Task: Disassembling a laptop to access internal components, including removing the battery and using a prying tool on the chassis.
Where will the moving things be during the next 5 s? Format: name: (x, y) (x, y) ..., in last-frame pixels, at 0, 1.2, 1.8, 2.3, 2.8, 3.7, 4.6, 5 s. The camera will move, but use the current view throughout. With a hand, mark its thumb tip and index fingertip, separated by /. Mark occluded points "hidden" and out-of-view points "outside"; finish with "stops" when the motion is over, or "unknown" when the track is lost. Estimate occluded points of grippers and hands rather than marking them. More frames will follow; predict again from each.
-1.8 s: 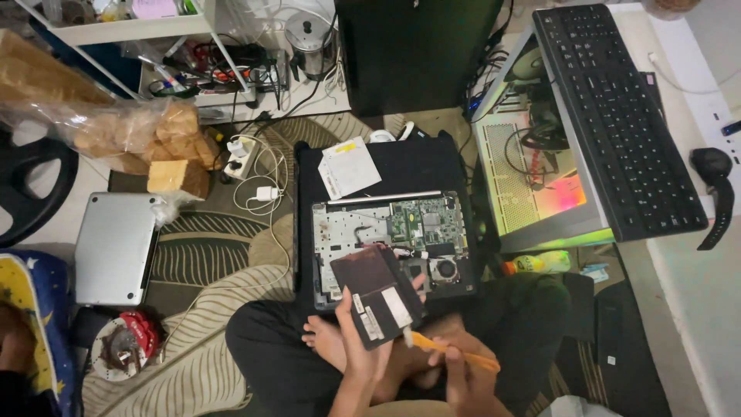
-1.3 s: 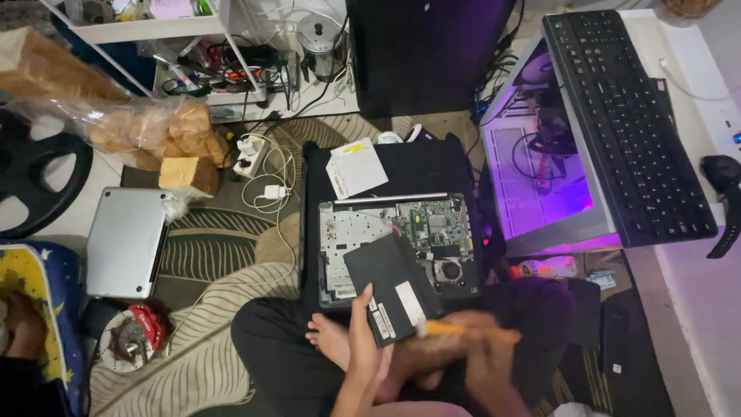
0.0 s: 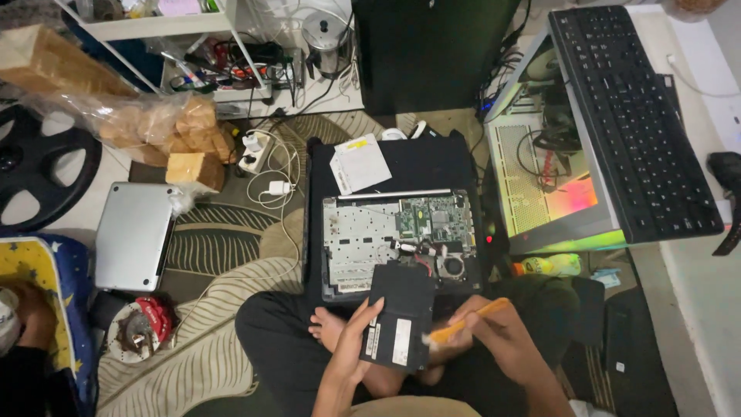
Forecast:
black laptop battery with white labels: (398, 316) (409, 302) (375, 299) (372, 303) (375, 303) stops
small orange-handled brush: (465, 322) (422, 323) (545, 313) (601, 308) (596, 302) (607, 303) (619, 301) (619, 298)
black smartphone: (588, 308) (588, 308) (588, 304) (587, 303) (583, 303) (587, 302) (600, 295) (599, 290)
left hand: (381, 300)/(390, 284) (368, 298)/(409, 285) (333, 301)/(343, 295) (336, 303)/(359, 290) (335, 306)/(335, 294) (339, 304)/(327, 306) (339, 303)/(321, 310) (343, 301)/(331, 310)
right hand: (470, 315)/(451, 342) (419, 324)/(402, 325) (585, 306)/(590, 334) (589, 315)/(598, 323) (599, 312)/(603, 313) (590, 310)/(604, 312) (581, 305)/(621, 309) (583, 305)/(617, 309)

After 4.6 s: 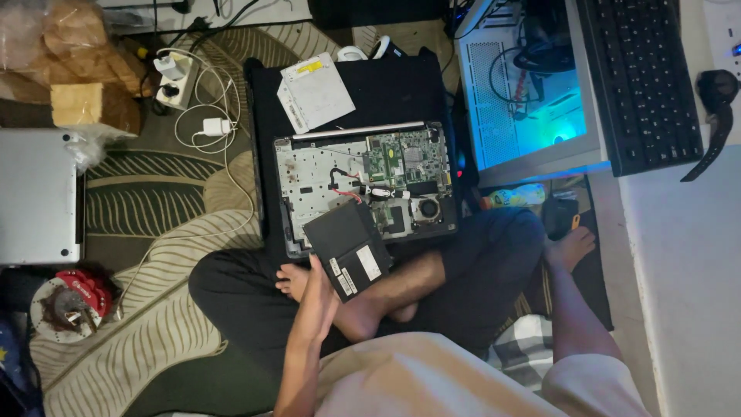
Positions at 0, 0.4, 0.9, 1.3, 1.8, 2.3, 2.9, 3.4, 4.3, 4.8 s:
left hand: (306, 255)/(287, 263) (310, 252)/(297, 261) (302, 265)/(278, 266) (306, 266)/(280, 262) (299, 268)/(278, 263) (307, 268)/(288, 262) (303, 268)/(283, 262) (303, 267)/(284, 261) (308, 259)/(282, 261) (305, 269)/(280, 262)
right hand: (541, 229)/(576, 231) (543, 230)/(574, 232) (547, 231)/(580, 227) (551, 231)/(592, 224) (551, 231)/(590, 225) (547, 230)/(591, 224) (549, 230)/(588, 224) (548, 228)/(584, 225) (553, 226)/(581, 225) (551, 236)/(577, 228)

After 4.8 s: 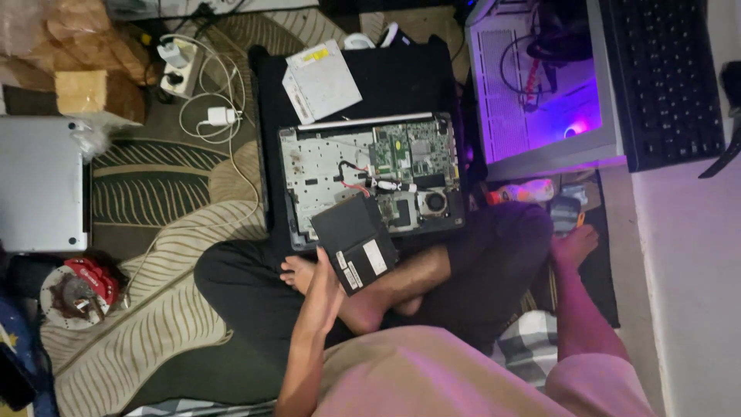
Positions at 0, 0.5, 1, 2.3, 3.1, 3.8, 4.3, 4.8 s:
black laptop battery with white labels: (354, 243) (358, 247) (385, 246) (374, 235) (360, 203) (393, 232) (377, 222) (347, 199)
small orange-handled brush: (580, 220) (532, 228) (446, 242) (427, 225) (444, 230) (419, 198) (426, 208) (443, 227)
black smartphone: (565, 217) (560, 231) stops
left hand: (306, 264)/(281, 257) (343, 249)/(322, 249) (363, 246)/(354, 244) (335, 237)/(357, 216) (324, 216)/(355, 182) (342, 219)/(373, 199) (337, 211)/(351, 204) (322, 205)/(326, 180)
right hand: (556, 234)/(583, 226) (572, 256)/(598, 253) (442, 241)/(432, 235) (428, 225)/(416, 223) (444, 229)/(426, 241) (420, 195)/(407, 201) (427, 203)/(415, 208) (447, 225)/(430, 230)

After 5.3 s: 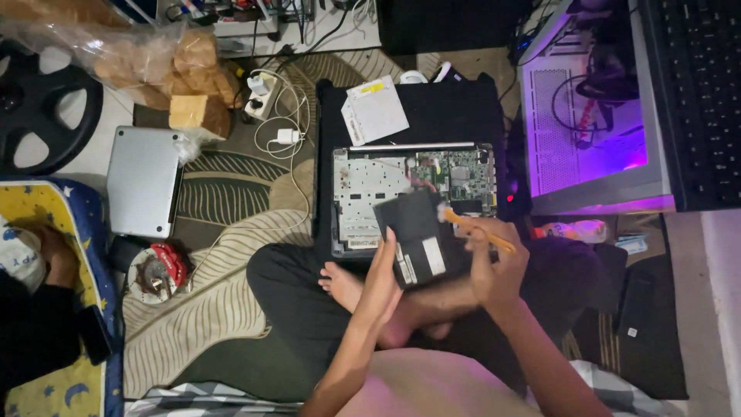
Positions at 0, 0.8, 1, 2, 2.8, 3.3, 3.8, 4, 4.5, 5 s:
black laptop battery with white labels: (416, 239) (379, 246) (370, 220) (378, 208) stops
small orange-handled brush: (477, 229) (563, 182) (519, 187) hidden hidden hidden hidden hidden hidden hidden
left hand: (383, 242)/(389, 228) (361, 243)/(340, 241) (349, 205)/(340, 213) (350, 194)/(370, 198) stops
right hand: (476, 229)/(464, 228) (552, 185)/(538, 196) (509, 199)/(521, 183) (505, 190)/(503, 175) (500, 192)/(498, 178) (505, 193)/(504, 182) stops

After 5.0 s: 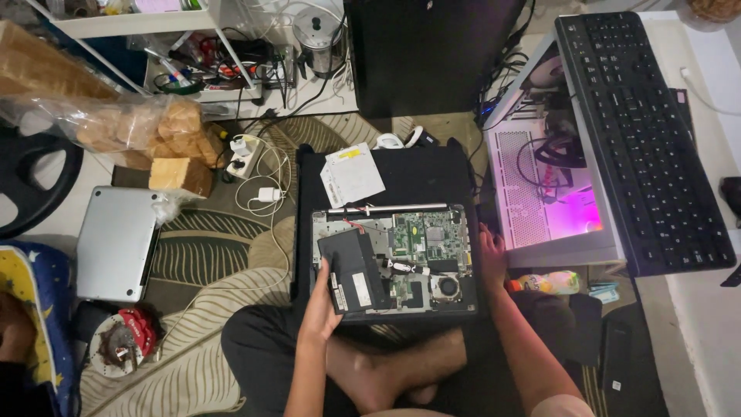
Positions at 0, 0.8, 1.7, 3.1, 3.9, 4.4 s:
black laptop battery with white labels: (352, 271) (350, 270) (349, 271) (406, 301) (358, 285) (382, 289)
small orange-handled brush: hidden hidden hidden (411, 316) (413, 330) (396, 334)
left hand: (323, 256)/(351, 259) (323, 258)/(348, 259) (320, 257)/(343, 256) (399, 330)/(394, 291) (322, 287)/(347, 267) (347, 295)/(376, 279)
right hand: (485, 243)/(481, 233) (484, 239)/(480, 231) (479, 237)/(480, 233) (402, 309)/(398, 310) (397, 322)/(398, 333) (391, 333)/(393, 347)

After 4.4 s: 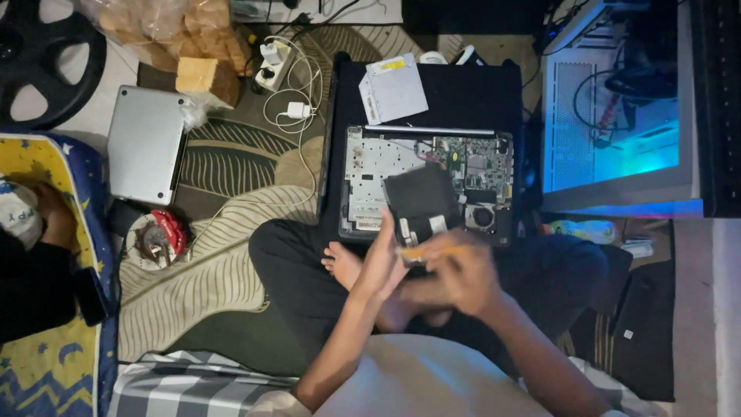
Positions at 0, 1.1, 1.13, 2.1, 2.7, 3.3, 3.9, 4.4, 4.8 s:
black laptop battery with white labels: (423, 208) (395, 234) (394, 234) (401, 230) (436, 239) (524, 103) (478, 104) stops
small orange-handled brush: (434, 251) (412, 277) (413, 276) (437, 271) (480, 257) (491, 158) (501, 76) (509, 132) (490, 188)
left hand: (387, 208)/(415, 199) (355, 236)/(410, 203) (351, 235)/(407, 202) (383, 205)/(434, 203) (426, 227)/(398, 186) (396, 201)/(405, 194) (391, 197)/(403, 193) (355, 202)/(361, 198) (354, 212)/(343, 199)
right hand: (429, 250)/(429, 263) (401, 278)/(400, 283) (413, 266)/(411, 272) (437, 267)/(426, 280) (475, 263)/(471, 256) (560, 108)/(558, 109) (488, 87)/(492, 69) (499, 145)/(498, 140) (463, 245)/(453, 247)

